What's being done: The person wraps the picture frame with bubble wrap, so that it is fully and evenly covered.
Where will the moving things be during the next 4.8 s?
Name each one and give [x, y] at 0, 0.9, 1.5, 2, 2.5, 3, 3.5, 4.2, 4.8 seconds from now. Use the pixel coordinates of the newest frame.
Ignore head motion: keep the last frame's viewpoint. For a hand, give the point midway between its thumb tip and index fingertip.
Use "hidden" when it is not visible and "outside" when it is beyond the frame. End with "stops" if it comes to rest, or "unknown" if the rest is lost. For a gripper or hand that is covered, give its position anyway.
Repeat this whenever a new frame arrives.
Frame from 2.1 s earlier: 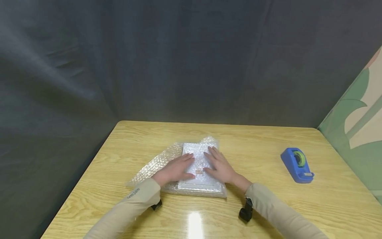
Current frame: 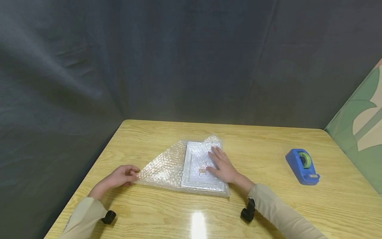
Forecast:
clear bubble wrap sheet: [186, 169] [187, 169] [197, 166] [202, 166] stops
left hand: [143, 174] [150, 162] [178, 153] [203, 160] [214, 173] [219, 181] [204, 161] [188, 159] [198, 162]

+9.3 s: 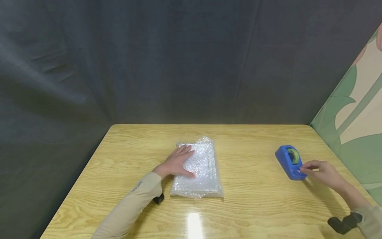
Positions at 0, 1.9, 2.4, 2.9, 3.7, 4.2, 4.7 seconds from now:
strip of clear tape: [300, 169] [306, 182] [305, 184] [307, 178] stops
right hand: [305, 170] [314, 192] [314, 193] [314, 178] [308, 177] [309, 176] [311, 175]

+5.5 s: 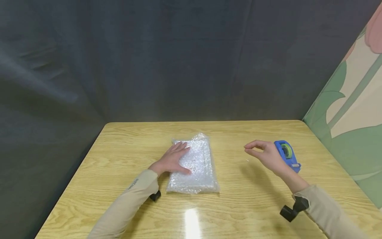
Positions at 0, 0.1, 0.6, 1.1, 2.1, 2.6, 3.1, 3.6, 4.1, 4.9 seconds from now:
strip of clear tape: [245, 150] [236, 147] [202, 146] [191, 155] [192, 160] [193, 161] [195, 161] [194, 160] [194, 160] hidden
right hand: [249, 149] [240, 147] [207, 145] [196, 152] [196, 158] [197, 161] [199, 160] [197, 158] [197, 159] [203, 160]

